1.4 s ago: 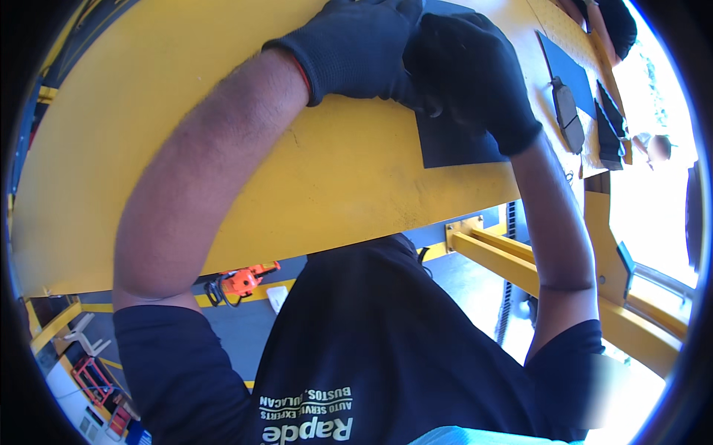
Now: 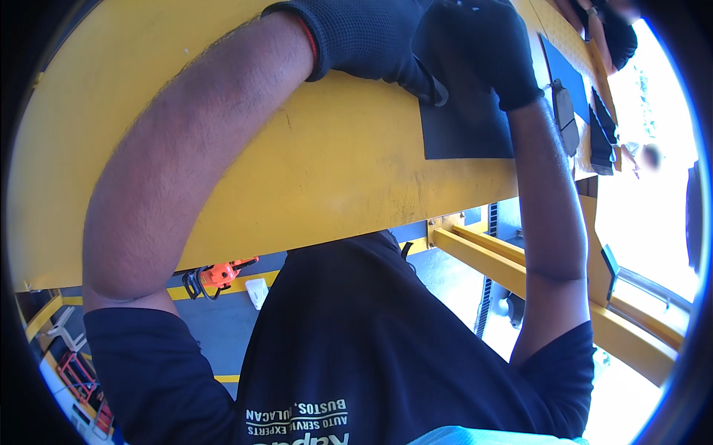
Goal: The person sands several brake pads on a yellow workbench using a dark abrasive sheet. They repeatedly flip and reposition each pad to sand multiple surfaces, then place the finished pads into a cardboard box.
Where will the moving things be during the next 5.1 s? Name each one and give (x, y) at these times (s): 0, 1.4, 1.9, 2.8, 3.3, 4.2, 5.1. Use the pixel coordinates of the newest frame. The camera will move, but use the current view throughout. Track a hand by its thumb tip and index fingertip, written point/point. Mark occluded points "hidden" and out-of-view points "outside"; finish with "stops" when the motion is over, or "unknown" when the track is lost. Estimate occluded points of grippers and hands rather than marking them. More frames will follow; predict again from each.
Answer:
grey brake pad with center groove: hidden (460, 66) (530, 83) (544, 132) (506, 120) (544, 110) (459, 56)
left hand: (444, 112)/(455, 10) (435, 91)/(458, 9) (417, 89)/outside (399, 74)/outside (465, 94)/(574, 73) (520, 175)/(508, 93) (427, 111)/(417, 12)
right hand: (441, 21)/(445, 24) (448, 53)/(460, 28) (557, 70)/(539, 41) (570, 136)/(572, 90) (541, 107)/(520, 72) (552, 132)/(525, 78) (458, 65)/(464, 38)

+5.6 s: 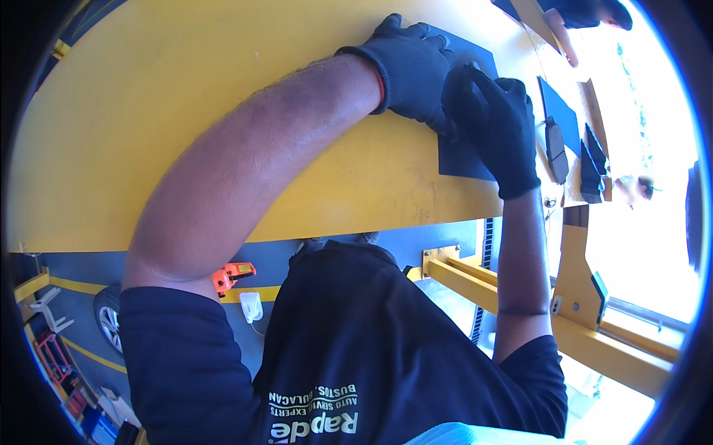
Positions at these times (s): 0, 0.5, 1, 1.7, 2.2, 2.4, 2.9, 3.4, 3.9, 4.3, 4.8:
left hand: (445, 131)/(448, 51) (451, 127)/(459, 57) (455, 137)/(475, 60) (452, 133)/(465, 58) (444, 129)/(458, 60) (450, 133)/(461, 60) (447, 124)/(452, 54) (453, 135)/(474, 74) (447, 131)/(458, 61) (451, 132)/(465, 58) (444, 131)/(449, 50)
right hand: (467, 100)/(473, 73) (471, 97)/(473, 70) (469, 102)/(472, 72) (482, 107)/(483, 82) (469, 107)/(468, 76) (466, 102)/(466, 71) (476, 95)/(473, 66) (476, 94)/(474, 70) (467, 104)/(469, 77) (468, 102)/(474, 78) (460, 101)/(465, 73)

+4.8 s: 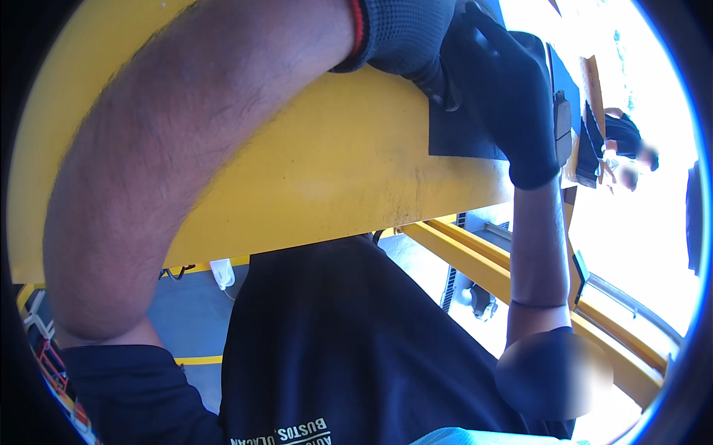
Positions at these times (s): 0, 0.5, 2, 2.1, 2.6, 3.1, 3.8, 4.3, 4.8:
grey brake pad with center groove: hidden hidden (490, 60) (511, 65) (558, 112) (544, 106) (553, 124) (548, 128) (548, 128)
left hand: (444, 91)/outside (441, 109)/(464, 5) (448, 92)/outside (447, 94)/outside (424, 85)/outside (479, 75)/outside (531, 122)/(602, 44) (545, 100)/(595, 57) (590, 78)/(571, 49)
right hand: (462, 54)/(472, 22) (471, 62)/(479, 26) (479, 58)/(498, 34) (510, 57)/(520, 38) (585, 120)/(573, 65) (579, 110)/(557, 49) (585, 118)/(546, 50) (578, 116)/(548, 69) (578, 111)/(534, 60)

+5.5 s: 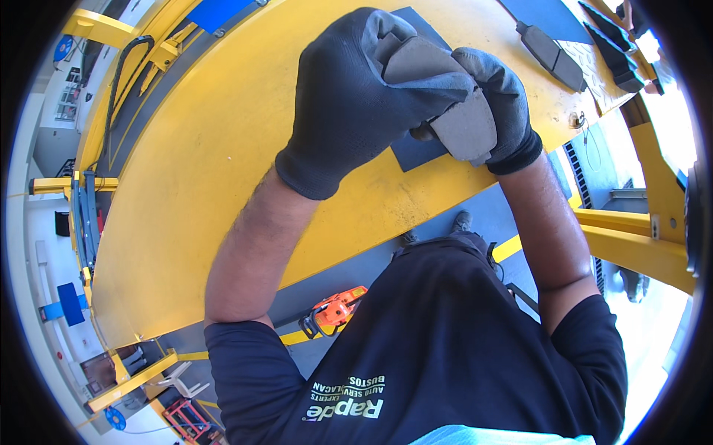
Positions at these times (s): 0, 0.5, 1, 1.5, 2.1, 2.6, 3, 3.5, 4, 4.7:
grey brake pad with center groove: (448, 102) (443, 102) (445, 101) (445, 104) (440, 104) (441, 96) (451, 83) (455, 81) (452, 80) (483, 61)
left hand: (458, 69)/(414, 43) (383, 33)/(398, 32) (387, 26)/(397, 41) (451, 70)/(414, 49) (356, 22)/(358, 18) (343, 11)/outside (412, 53)/(374, 1) (460, 124)/(415, 4) (462, 115)/(402, 3) (379, 48)/(337, 3)
right hand: (474, 75)/(416, 64) (467, 52)/(395, 64) (474, 52)/(397, 65) (471, 84)/(419, 64) (469, 55)/(396, 67) (474, 49)/(399, 57) (480, 46)/(414, 46) (488, 57)/(444, 38) (464, 76)/(437, 36) (517, 32)/(466, 12)

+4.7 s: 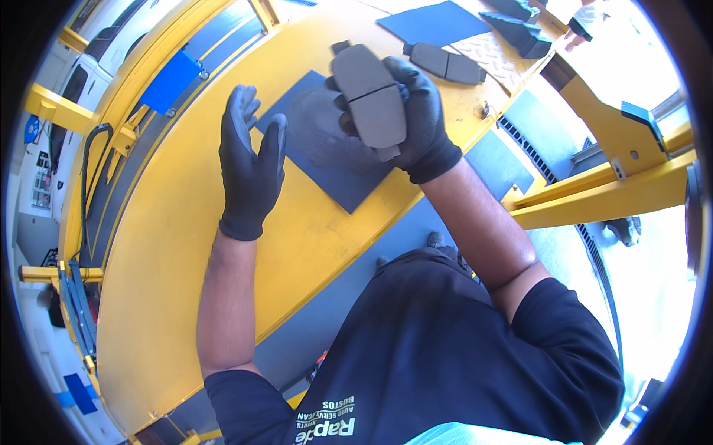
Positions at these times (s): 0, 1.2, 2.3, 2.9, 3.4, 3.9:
grey brake pad with center groove: (369, 98) (496, 47) (504, 56) stops
grey brake pad with center groove: (444, 63) (444, 63) (445, 63) (361, 92) (350, 94) (316, 142)
left hand: (283, 118)/(245, 87) (267, 152)/(261, 126) (285, 181)/(266, 135) (342, 73)/(342, 79) (311, 57)/(314, 53) (307, 179)/(249, 138)
right hand: (394, 58)/(347, 59) (505, 22)/(493, 15) (461, 77)/(452, 31) (401, 88)/(379, 43) (357, 65)/(316, 99) (348, 138)/(330, 113)

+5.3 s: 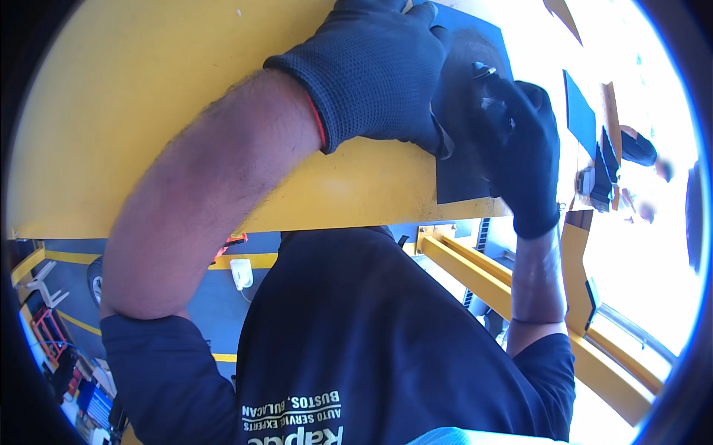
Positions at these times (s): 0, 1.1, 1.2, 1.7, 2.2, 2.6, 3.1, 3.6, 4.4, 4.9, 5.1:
grey brake pad with center groove: (490, 111) (499, 105) (502, 73) (505, 84) (490, 100) (501, 76) (503, 85) (497, 115) (565, 140) (534, 169) (530, 168)
left hand: (436, 116)/(433, 14) (441, 113)/(430, 34) (442, 120)/(435, 39) (438, 111)/(429, 15) (438, 119)/(443, 12) (441, 131)/(447, 10) (442, 132)/(443, 14) (440, 132)/(435, 32) (437, 101)/outside (506, 165)/(631, 118) (522, 180)/(632, 141)
right hand: (477, 103)/(485, 68) (486, 92)/(488, 53) (495, 96)/(499, 58) (486, 89)/(487, 55) (476, 80)/(477, 52) (482, 68)/(481, 41) (479, 84)/(485, 55) (476, 104)/(481, 69) (599, 139)/(574, 77) (571, 150)/(538, 95) (566, 152)/(536, 102)

